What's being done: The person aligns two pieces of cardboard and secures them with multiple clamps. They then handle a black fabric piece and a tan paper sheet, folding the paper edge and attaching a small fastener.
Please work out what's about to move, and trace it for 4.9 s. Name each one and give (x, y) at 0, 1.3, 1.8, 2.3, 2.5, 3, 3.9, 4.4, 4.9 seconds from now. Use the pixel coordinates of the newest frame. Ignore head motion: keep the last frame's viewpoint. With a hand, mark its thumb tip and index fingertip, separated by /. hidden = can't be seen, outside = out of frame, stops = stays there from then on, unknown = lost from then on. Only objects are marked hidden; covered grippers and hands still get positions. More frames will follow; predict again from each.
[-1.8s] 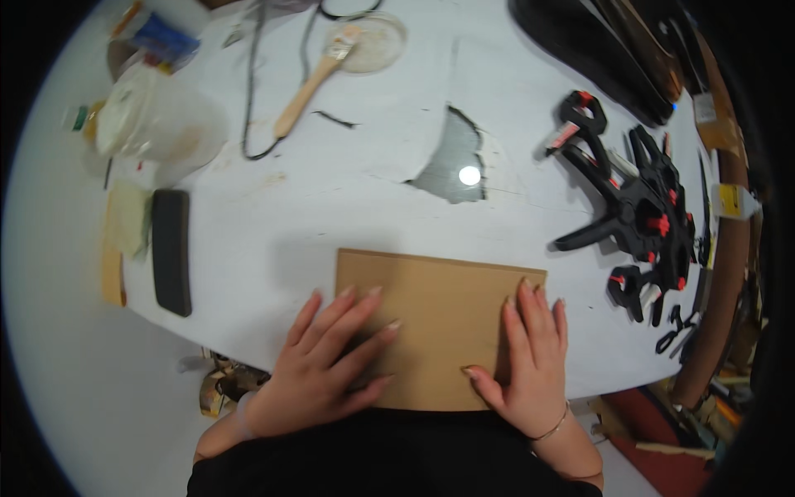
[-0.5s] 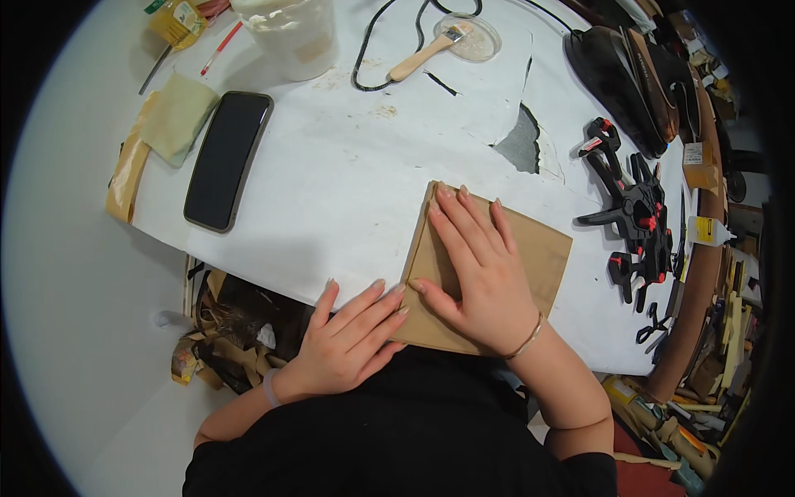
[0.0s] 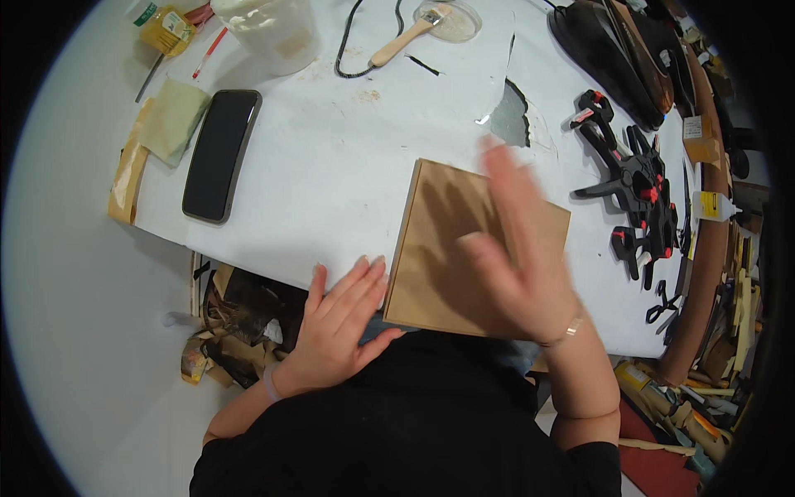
stacked brown cardboard sheets: (472, 252) (478, 293) (474, 296) (471, 316) (465, 321) (466, 317) (494, 301) (499, 306) (559, 401)
black spring clamp: (626, 250) (615, 239) (584, 357) (510, 360) (507, 363) (504, 361) (537, 354) (558, 360) (561, 450)
black spring clamp with white-taped handle: (652, 248) (652, 248) (652, 248) (652, 248) (652, 248) (652, 248) (637, 272) (631, 339) (690, 372)
left hand: (393, 330)/(385, 281) (359, 293)/(385, 292) (389, 302)/(398, 295) (385, 322)/(396, 307) (384, 329)/(393, 313) (386, 330)/(393, 314) (359, 312)/(400, 305) (456, 291)/(456, 278) (510, 411)/(520, 363)
right hand: (477, 241)/(494, 162) (615, 258)/(630, 231) (562, 365)/(570, 351) (498, 365)/(512, 365) (496, 366)/(511, 369) (496, 371)/(511, 362) (641, 275)/(631, 284) (624, 364)/(610, 342) (696, 372)/(712, 383)

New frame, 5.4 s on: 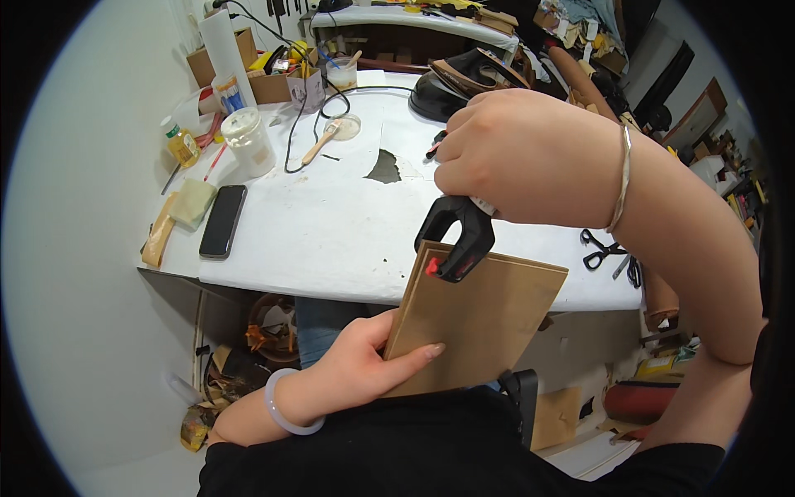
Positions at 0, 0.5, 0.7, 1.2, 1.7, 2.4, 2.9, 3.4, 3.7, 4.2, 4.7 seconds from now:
stacked brown cardboard sheets: (475, 321) (446, 303) (413, 297) (399, 304) (386, 302) (391, 300) (390, 294) (378, 290) (365, 290) (356, 289) (352, 290)
black spring clamp: (511, 385) (522, 374) (501, 367) (488, 382) (486, 384) (491, 379) (488, 369) (477, 359) (466, 345) (452, 333) (454, 336)
black spring clamp with white-taped handle: (457, 229) (392, 194) (324, 200) (312, 203) (288, 208) (295, 207) (315, 207) (289, 212) (278, 218) (273, 224) (266, 225)
black spring clamp: (511, 185) (511, 185) (511, 185) (511, 185) (511, 185) (511, 185) (511, 185) (511, 185) (506, 187) (517, 217) (534, 169)
left hand: (434, 355)/(438, 326) (404, 332)/(405, 300) (363, 329)/(367, 296) (322, 307)/(337, 290) (304, 312)/(318, 289) (311, 314)/(322, 289) (333, 302)/(343, 288) (325, 303)/(331, 285) (319, 303)/(324, 285) (315, 303)/(321, 287) (311, 305)/(316, 287)
right hand: (493, 181)/(490, 181) (514, 131)/(489, 51) (539, 232)/(537, 189) (466, 284)/(454, 265) (452, 286)/(435, 266) (458, 279)/(438, 269) (450, 263)/(431, 258) (482, 208)/(465, 208) (507, 192)/(515, 178) (505, 211)/(525, 200) (524, 164)/(541, 142)

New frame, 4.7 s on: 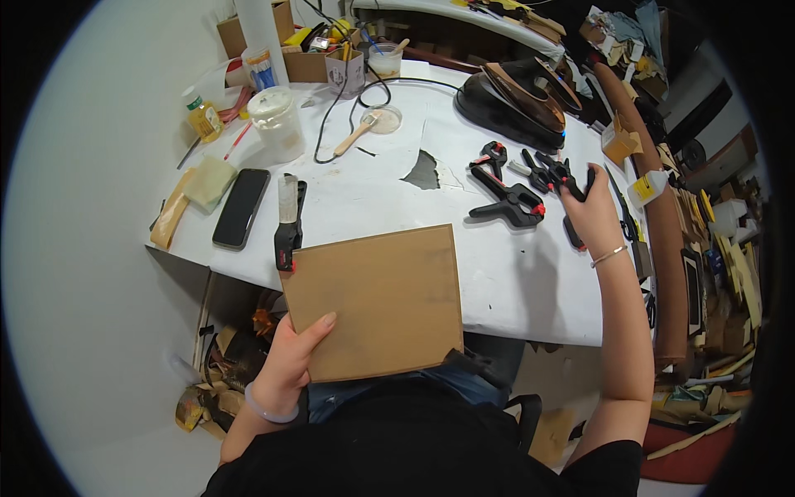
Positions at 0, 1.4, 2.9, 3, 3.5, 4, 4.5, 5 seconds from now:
stacked brown cardboard sheets: (376, 304) (385, 331) (358, 257) (363, 244) (433, 276) (404, 316) stops
black spring clamp: (475, 365) (471, 347) (496, 273) (502, 245) (552, 212) (511, 219) stops
black spring clamp with white-taped handle: (289, 225) (245, 308) (228, 232) (233, 229) (294, 335) (306, 398) (311, 398) (316, 402)
black spring clamp: (578, 199) (556, 221) (384, 113) (372, 102) (396, 127) (308, 211) stops
left hand: (331, 316)/(337, 295) (334, 369)/(326, 335) (303, 298)/(311, 270) (316, 287)/(328, 260) (318, 296)/(335, 271) (340, 317)/(356, 294) stops
right hand: (569, 192)/(589, 171) (591, 168)/(554, 143) (542, 361)/(523, 338) (465, 327)/(455, 316) (497, 270)/(485, 244) (461, 301)/(451, 278) (467, 303)/(456, 280) (469, 304)/(456, 277)

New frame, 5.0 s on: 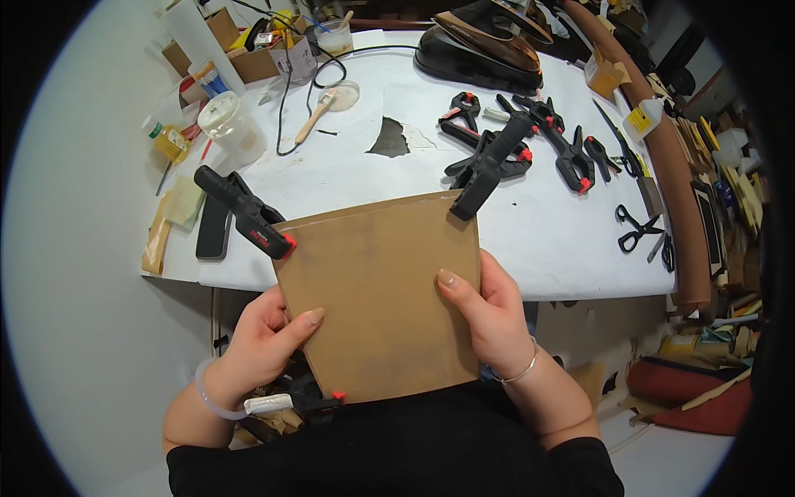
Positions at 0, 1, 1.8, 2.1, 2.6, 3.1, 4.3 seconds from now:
stacked brown cardboard sheets: (383, 298) (399, 303) (394, 304) (394, 297) (389, 279) (386, 291) (372, 284)
black spring clamp: (488, 169) (509, 181) (502, 180) (475, 179) (458, 163) (456, 164) (426, 143)
black spring clamp with white-taped handle: (299, 403) (306, 407) (299, 405) (302, 399) (302, 380) (297, 389) (297, 398)
black spring clamp: (247, 215) (279, 205) (265, 209) (287, 196) (285, 179) (277, 197) (239, 215)
left hand: (314, 316)/(325, 283) (339, 317)/(357, 290) (328, 309)/(343, 289) (334, 284)/(351, 286) (328, 274)/(346, 255) (327, 285)/(341, 267) (320, 318)/(322, 278)
right hand: (448, 276)/(433, 247) (473, 279)/(461, 246) (460, 278)/(450, 247) (458, 265)/(440, 247) (449, 271)/(435, 242) (444, 281)/(431, 252) (426, 309)/(409, 280)

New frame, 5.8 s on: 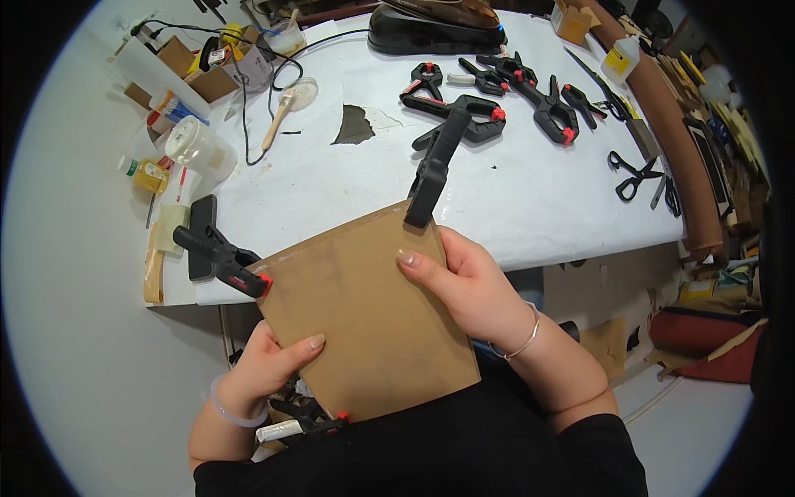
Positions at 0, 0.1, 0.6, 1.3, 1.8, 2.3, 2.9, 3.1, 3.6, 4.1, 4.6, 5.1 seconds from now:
stacked brown cardboard sheets: (366, 311) (367, 312) (371, 312) (375, 311) (379, 313) (381, 309) (382, 304) (373, 293) (352, 271) (351, 273) stops
black spring clamp: (435, 168) (436, 171) (441, 172) (445, 170) (455, 167) (447, 164) (432, 174) (406, 155) (357, 138) (358, 136) (384, 109) (407, 100)
black spring clamp with white-taped handle: (304, 426) (304, 427) (306, 431) (306, 428) (309, 427) (311, 424) (318, 415) (314, 407) (309, 385) (305, 388) (302, 397) (295, 405)
black spring clamp: (224, 261) (222, 262) (223, 263) (233, 253) (251, 241) (257, 231) (269, 220) (255, 218) (234, 220) (231, 220) (215, 225) (198, 241)
left hand: (317, 340)/(326, 306) (316, 340)/(328, 313) (319, 343)/(329, 309) (325, 338)/(333, 304) (340, 329)/(353, 306) (340, 326)/(359, 302) (337, 307)/(360, 296) (319, 290)/(347, 279) (299, 267)/(323, 257) (298, 265)/(324, 262) (308, 299)/(320, 271) (306, 310)/(315, 278)
right hand: (404, 253)/(390, 252) (406, 256)/(389, 254) (412, 256)/(393, 258) (416, 249)/(398, 249) (432, 238)/(414, 234) (436, 229)/(417, 226) (431, 226)/(418, 222) (436, 233)/(418, 231) (415, 278)/(407, 249) (416, 281)/(409, 250) (417, 296)/(410, 254) (423, 307)/(413, 258)

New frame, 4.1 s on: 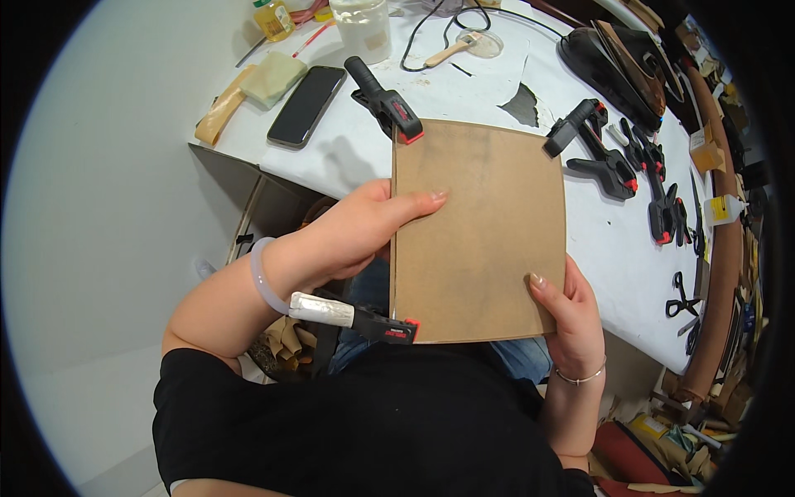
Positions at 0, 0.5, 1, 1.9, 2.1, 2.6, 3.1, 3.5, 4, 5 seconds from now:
stacked brown cardboard sheets: (478, 232) (484, 229) (489, 233) (535, 164) (546, 176) (550, 177) (565, 184) (561, 177) (552, 177) (520, 187)
black spring clamp: (569, 128) (602, 128) (622, 137) outside (595, 8) (606, 9) (636, 16) (614, 6) (581, 5) outside
black spring clamp with white-taped handle: (356, 319) (357, 330) (357, 337) (472, 334) (479, 336) (476, 339) (484, 344) (499, 341) (496, 339) (478, 338)
black spring clamp: (385, 103) (371, 96) (350, 97) (330, 111) (347, 123) (343, 135) (340, 144) (346, 146) (346, 154) (350, 156)
left hand: (443, 193)/(454, 205) (446, 234)/(455, 212) (447, 245)/(456, 217) (496, 194)/(501, 166) (490, 176)/(493, 147) (485, 178)/(500, 164) (498, 198)/(508, 177) (502, 204)/(509, 172) (507, 211)/(503, 167) (443, 181)/(439, 147)
right hand: (535, 276)/(528, 244) (531, 291)/(531, 249) (534, 303)/(537, 255) (550, 281)/(550, 254) (555, 289)/(558, 265) (554, 298)/(563, 266) (558, 306)/(570, 273) (567, 299)/(579, 263) (567, 288)/(573, 253) (556, 263)/(541, 235)

